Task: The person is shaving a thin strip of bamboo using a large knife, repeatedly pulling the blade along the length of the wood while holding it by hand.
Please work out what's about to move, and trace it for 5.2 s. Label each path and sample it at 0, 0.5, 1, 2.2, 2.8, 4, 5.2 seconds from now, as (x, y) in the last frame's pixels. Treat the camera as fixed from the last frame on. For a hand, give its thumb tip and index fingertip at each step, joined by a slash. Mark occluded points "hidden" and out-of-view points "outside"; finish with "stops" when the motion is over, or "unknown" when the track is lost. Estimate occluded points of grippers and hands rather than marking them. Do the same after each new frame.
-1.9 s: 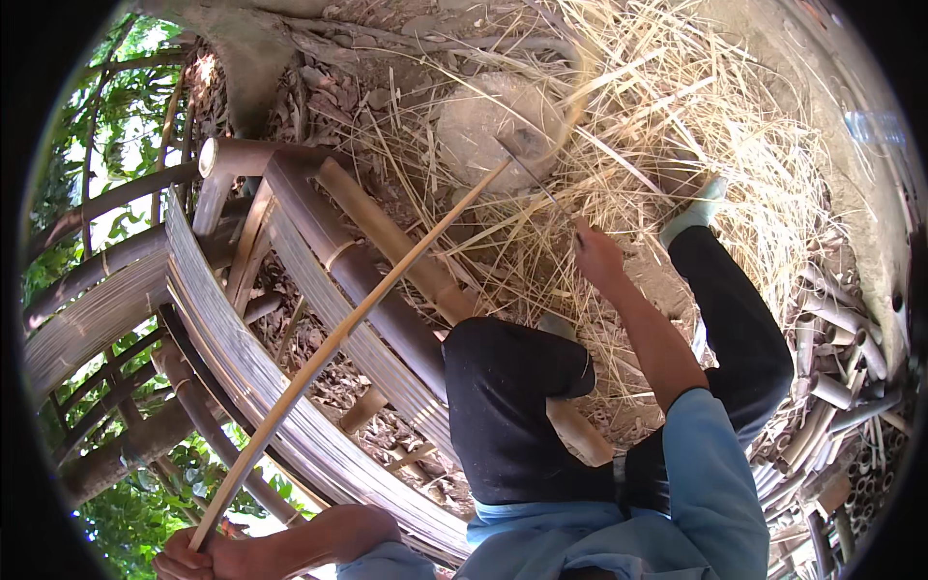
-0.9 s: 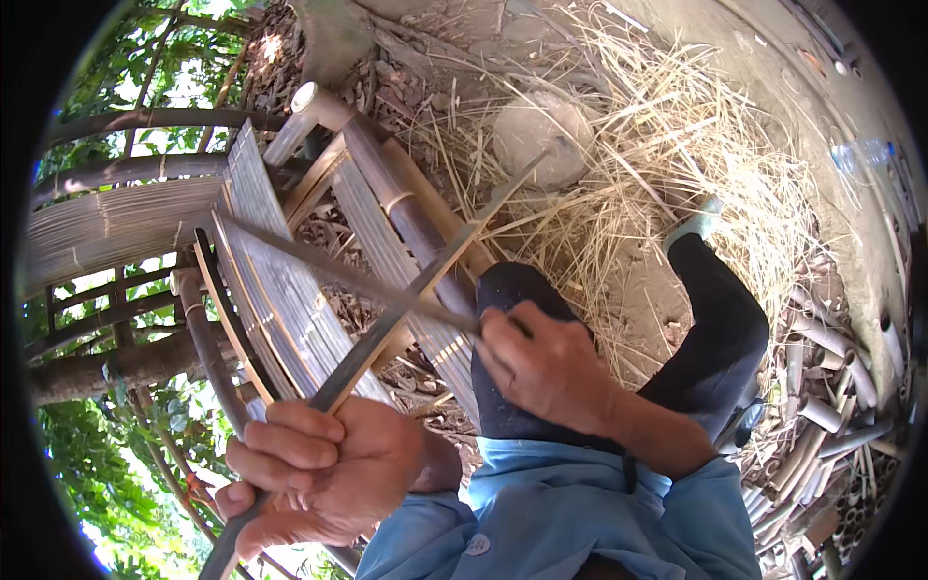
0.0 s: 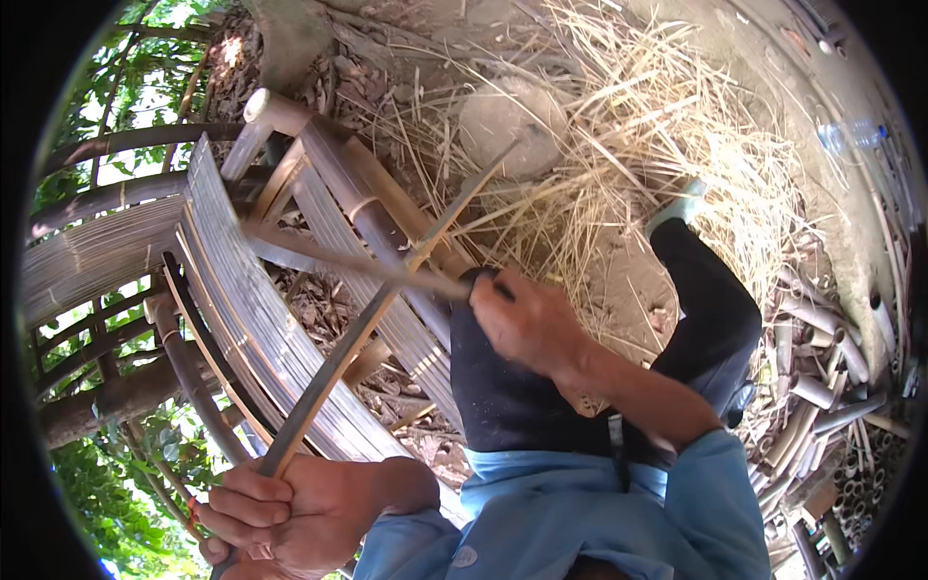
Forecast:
long thin bamboo strip: (360, 328) (359, 274) (320, 352) (360, 272) (344, 355) (270, 214) (553, 113)
large knife with black handle: (389, 273) (565, 173) (351, 305) (546, 167) (330, 397) (548, 164) (537, 197)
left hand: outside/(235, 546) (156, 523)/(173, 499) outside/(203, 538) (160, 543)/(181, 520) outside/(245, 569) (253, 196)/(238, 191) (497, 381)/(504, 328)
right hand: (488, 294)/(492, 287) (592, 217)/(591, 197) (456, 347)/(471, 342) (570, 220)/(573, 197) (465, 400)/(458, 380) (570, 206)/(579, 194) (632, 363)/(709, 297)

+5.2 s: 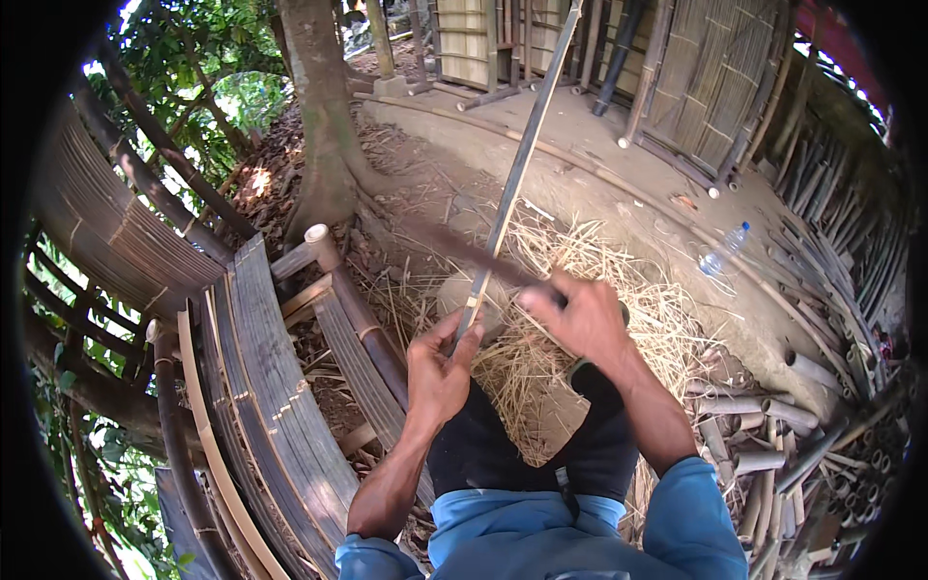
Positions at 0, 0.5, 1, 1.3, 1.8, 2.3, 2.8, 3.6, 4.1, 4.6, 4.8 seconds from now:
long thin bamboo strip: (494, 239) (491, 265) (526, 292) (491, 299) (521, 300) (494, 312) (487, 315) (480, 340) (493, 341) (489, 364) (381, 325)
large knife with black handle: (490, 262) (507, 282) (646, 136) (474, 338) (573, 184) (483, 342) (514, 280) (469, 364) (541, 255) (633, 250) (589, 270)
left hand: (476, 327)/(478, 313) (469, 384)/(468, 367) (442, 465)/(445, 458) (478, 368)/(487, 356) (458, 461)/(464, 454) (482, 384)/(487, 377) (469, 414)/(469, 405) (480, 385)/(487, 373) (454, 450)/(458, 435) (311, 467)/(312, 466) (319, 408)/(330, 398)
right hand: (521, 304)/(554, 303) (530, 312)/(562, 299) (650, 182)/(662, 207) (512, 348)/(547, 334) (602, 221)/(620, 244) (518, 364)/(548, 351) (553, 301)/(573, 307) (515, 377)/(543, 367) (569, 287)/(588, 312) (616, 259)/(608, 274) (565, 283)/(559, 293)

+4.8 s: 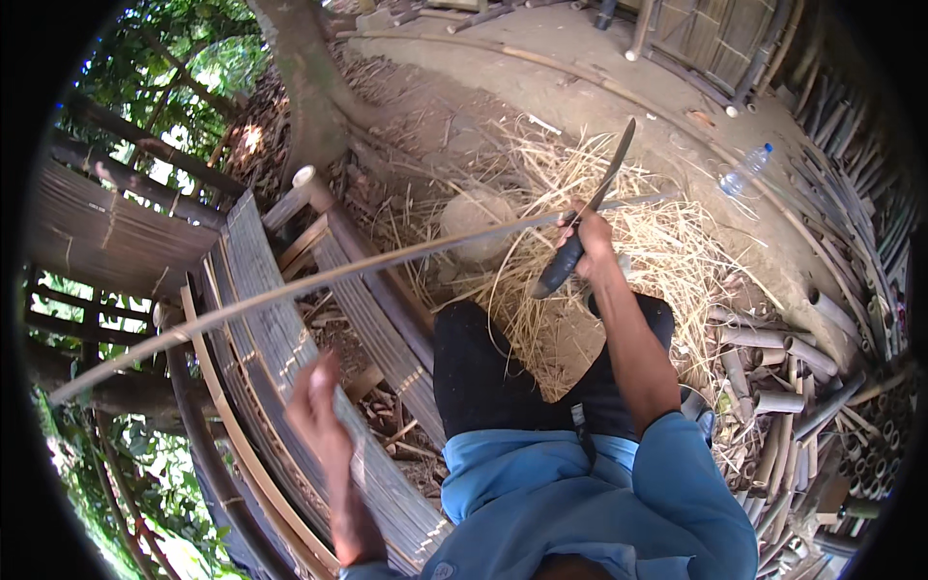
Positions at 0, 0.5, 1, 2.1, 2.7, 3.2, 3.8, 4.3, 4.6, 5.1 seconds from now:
long thin bamboo strip: (380, 261) (381, 319) (385, 311) (404, 333) (395, 320) (378, 316) (378, 321) (391, 297) (378, 295) (409, 298)
large knife with black handle: (603, 186) (470, 289) (473, 291) (372, 364) (447, 288) (440, 284) (498, 263) (513, 265) (531, 255) (453, 279)
left hand: (309, 364)/(323, 350) (147, 438)/(186, 441) (198, 478)/(222, 427) (274, 506)/(308, 454) (240, 475)/(288, 443) (174, 447)/(223, 431) (131, 396)/(163, 394) (139, 360)/(160, 349) (146, 378)/(163, 358) (267, 476)/(319, 422)
right hand: (577, 200)/(572, 211) (499, 332)/(503, 313) (508, 341)/(505, 312) (461, 389)/(460, 377) (493, 328)/(497, 319) (482, 316)/(488, 309) (520, 291)/(520, 280) (528, 299)/(532, 288) (529, 283)/(534, 278) (484, 316)/(493, 305)

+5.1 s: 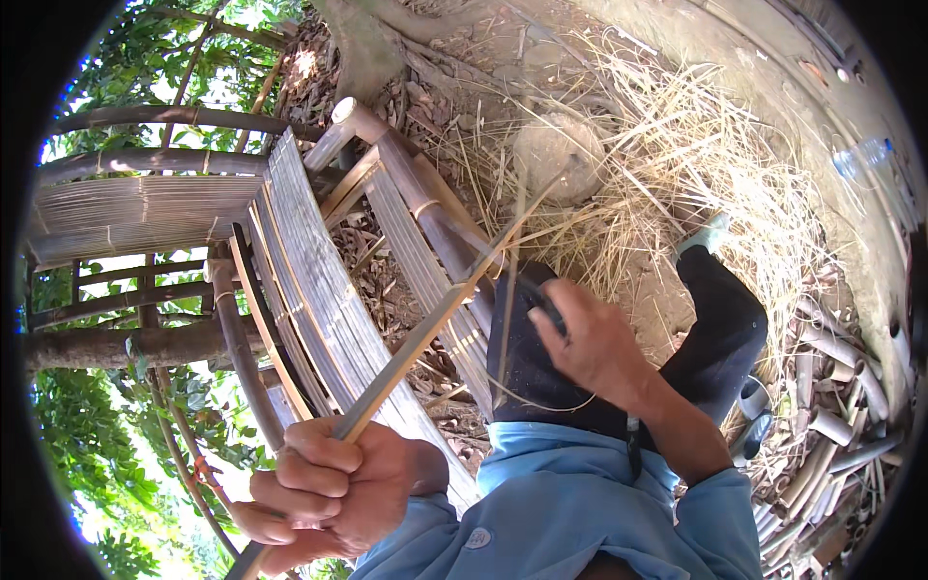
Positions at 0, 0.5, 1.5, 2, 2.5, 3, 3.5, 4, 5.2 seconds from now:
long thin bamboo strip: (418, 339) (421, 357) (423, 312) (417, 296) (413, 310) (438, 370) (434, 375) (434, 370) (441, 291)
large knife with black handle: (502, 261) (410, 344) (506, 236) (585, 191) (536, 203) (428, 307) (375, 412) (431, 330) (540, 203)
left hand: (263, 572)/(298, 536) (283, 578)/(309, 538) (240, 528)/(278, 507) (203, 508)/(227, 495) (237, 544)/(265, 502) outside/(354, 537) outside/(348, 546) outside/(362, 540) (210, 541)/(254, 501)
right hand: (537, 314)/(552, 299) (501, 395)/(510, 378) (562, 278)/(565, 277) (597, 236)/(601, 235) (572, 264)/(581, 250) (528, 364)/(532, 346) (517, 409)/(513, 384) (525, 384)/(523, 369) (574, 250)/(573, 241)

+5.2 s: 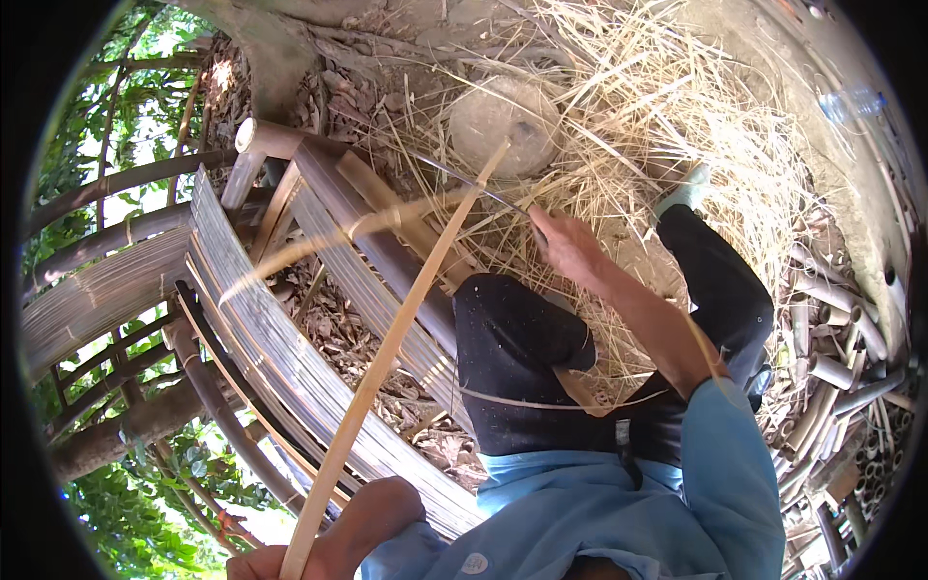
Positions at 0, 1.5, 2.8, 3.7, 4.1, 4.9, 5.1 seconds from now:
long thin bamboo strip: (383, 362) (405, 366) (492, 235) (496, 226) (491, 225) (269, 246) (258, 323)
large knife with black handle: (487, 193) (507, 196) (513, 137) (533, 137) (540, 139) (533, 98) (588, 126)
left hand: outside outside (261, 351)/(297, 314) (314, 303)/(325, 289) (320, 284)/(326, 278) (90, 360)/(114, 339) (153, 354)/(174, 348)
right hand: (536, 240)/(533, 231) (535, 239)/(539, 231) (547, 173)/(560, 161) (555, 177)/(567, 170) (553, 171)/(564, 161) (556, 194)/(575, 153) (623, 246)/(643, 209)

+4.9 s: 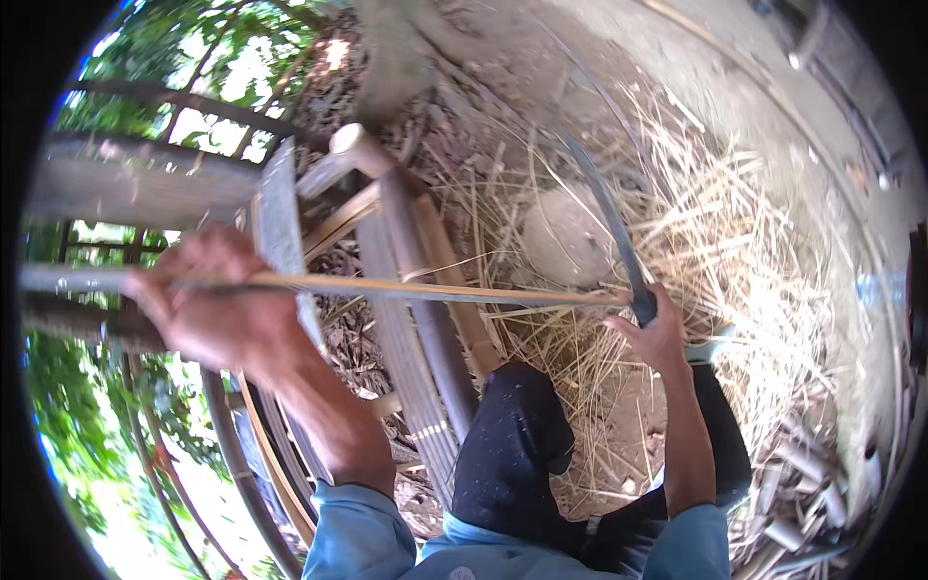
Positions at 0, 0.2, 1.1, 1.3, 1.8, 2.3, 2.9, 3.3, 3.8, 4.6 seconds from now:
long thin bamboo strip: (362, 287) (314, 339) (397, 400) (394, 399) (329, 404) (385, 384) (380, 407) (549, 406) (564, 494) (555, 491)
large knife with black handle: (618, 232) (656, 284) (767, 370) (759, 372) (734, 390) (747, 374) (745, 395) (777, 437) (742, 467) (797, 427)
left hand: (133, 292)/(173, 293) (189, 305)/(214, 312) (405, 425)/(405, 410) (409, 405)/(407, 395) (226, 312)/(229, 312) (408, 402)/(405, 396) (271, 312)/(263, 293) (456, 420)/(462, 396) (491, 510)/(498, 504) (437, 497)/(443, 483)
right hand: (604, 324)/(633, 294) (643, 391)/(671, 366) (700, 474)/(737, 460) (701, 474)/(734, 470) (704, 483)/(733, 468) (715, 474)/(742, 462) (713, 479)/(742, 465) (753, 482)/(791, 475) (723, 511)/(724, 511) (762, 436)/(756, 431)

